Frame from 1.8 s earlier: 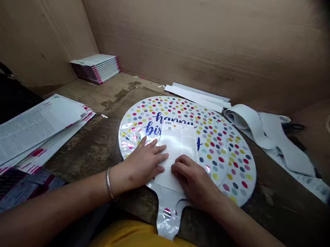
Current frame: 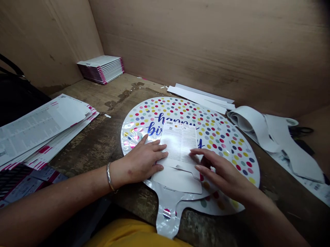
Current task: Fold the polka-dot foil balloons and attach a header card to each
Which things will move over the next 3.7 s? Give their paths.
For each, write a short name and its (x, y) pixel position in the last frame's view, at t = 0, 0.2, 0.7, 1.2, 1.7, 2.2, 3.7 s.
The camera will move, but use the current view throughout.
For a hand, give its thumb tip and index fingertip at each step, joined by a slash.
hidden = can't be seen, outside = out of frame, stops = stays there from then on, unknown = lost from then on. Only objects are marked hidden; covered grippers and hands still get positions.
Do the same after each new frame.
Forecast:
white printed card sleeve: (179, 156) (178, 156) (177, 156) (179, 153) (177, 151) (178, 148) (192, 147)
left hand: (161, 167)/(170, 156) (161, 166)/(170, 155) (160, 166)/(170, 156) (162, 164)/(171, 153) (168, 189)/(174, 160) (171, 173)/(171, 175) (198, 167)/(192, 153)
right hand: (195, 166)/(189, 156) (184, 170)/(179, 172) (188, 171)/(180, 159) (219, 181)/(211, 169) (195, 183)/(188, 174) (189, 177)/(182, 175) (213, 180)/(207, 160)

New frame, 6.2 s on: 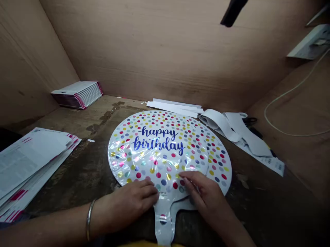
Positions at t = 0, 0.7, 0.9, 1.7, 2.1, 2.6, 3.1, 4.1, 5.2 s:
polka-dot happy birthday foil balloon: (158, 148) (160, 146) (160, 144) (160, 143) (162, 125) (177, 109) (204, 82) (162, 151) (159, 135)
right hand: (184, 180)/(176, 174) (186, 199)/(179, 189) (181, 199)/(174, 188) (168, 172)/(161, 164) (182, 130)/(174, 131) (208, 94)/(204, 100) (214, 87)/(211, 97) (203, 179)/(191, 158) (194, 135)/(196, 141)

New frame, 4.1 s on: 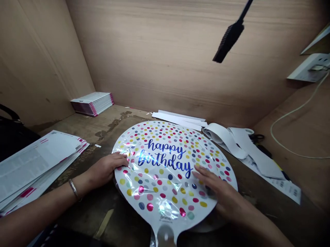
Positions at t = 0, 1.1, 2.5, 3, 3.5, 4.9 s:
polka-dot happy birthday foil balloon: (164, 163) (161, 145) (161, 150) (163, 151) (173, 155) (155, 196)
left hand: (119, 168)/(129, 168) (125, 142)/(121, 147) (140, 171)/(141, 154) (161, 167)/(165, 161) (162, 165)/(165, 165) (136, 187)/(144, 183)
right hand: (205, 197)/(192, 172) (196, 149)/(198, 156) (183, 172)/(178, 161) (185, 173)/(179, 160) (186, 195)/(175, 188) (191, 189)/(178, 178)

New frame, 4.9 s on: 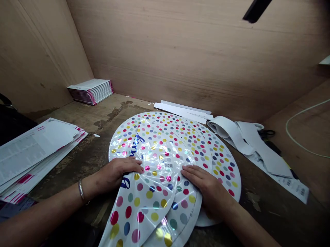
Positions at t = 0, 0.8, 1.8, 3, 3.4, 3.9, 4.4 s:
polka-dot happy birthday foil balloon: (155, 189) (158, 149) (161, 147) (158, 150) (163, 133) (166, 175) (164, 155)
left hand: (136, 179)/(144, 175) (130, 153)/(132, 148) (163, 161)/(163, 144) (144, 133)/(137, 132) (154, 122)/(154, 121) (139, 173)/(146, 175) (140, 156)/(137, 160)
right hand: (193, 184)/(180, 171) (183, 154)/(188, 162) (177, 177)/(176, 158) (162, 161)/(159, 150) (181, 131)/(186, 118) (192, 186)/(181, 179) (186, 163)/(188, 173)

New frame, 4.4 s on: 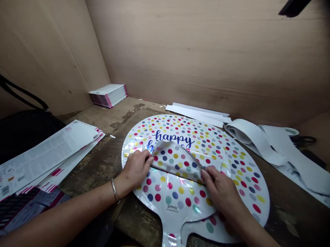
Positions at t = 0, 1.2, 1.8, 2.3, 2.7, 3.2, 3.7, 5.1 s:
polka-dot happy birthday foil balloon: (176, 159) (189, 164) (195, 168) (177, 182) (177, 164) (174, 159) (177, 161) hidden
white printed card sleeve: (49, 151) (49, 151) (49, 151) (49, 151) (49, 151) (49, 151) (49, 151) (27, 157)
left hand: (152, 158)/(150, 162) (174, 161)/(177, 147) (177, 174)/(181, 151) (162, 177)/(170, 181) (159, 173)/(161, 176) (161, 164)/(163, 163) (172, 179)/(176, 162) (66, 157)/(67, 152)
right hand: (200, 169)/(204, 181) (215, 183)/(214, 169) (184, 152)/(189, 154) (203, 193)/(183, 172) (191, 176)/(184, 178) (186, 164)/(186, 167) (188, 177)/(179, 157) unknown

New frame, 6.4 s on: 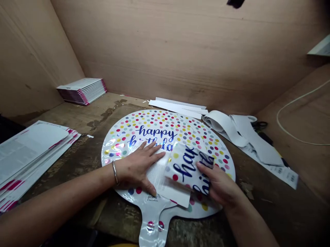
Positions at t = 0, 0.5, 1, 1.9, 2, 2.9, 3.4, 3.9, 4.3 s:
polka-dot happy birthday foil balloon: (190, 168) (164, 171) (196, 176) hidden hidden hidden hidden hidden hidden
white printed card sleeve: (161, 175) (161, 173) (160, 168) (163, 174) (161, 169) (158, 167) stops
left hand: (153, 196)/(165, 153) (154, 202)/(166, 156) (153, 193)/(161, 149) (155, 198)/(170, 170) (154, 189)/(169, 175) (150, 185)/(159, 165) (150, 183)/(159, 163) stops
right hand: (194, 162)/(192, 155) (172, 162)/(169, 156) (199, 166)/(196, 163) (184, 169)/(178, 166) (182, 176)/(174, 165) (163, 179)/(164, 183) (161, 179)/(156, 182) (161, 179)/(156, 179) (164, 177)/(160, 180)

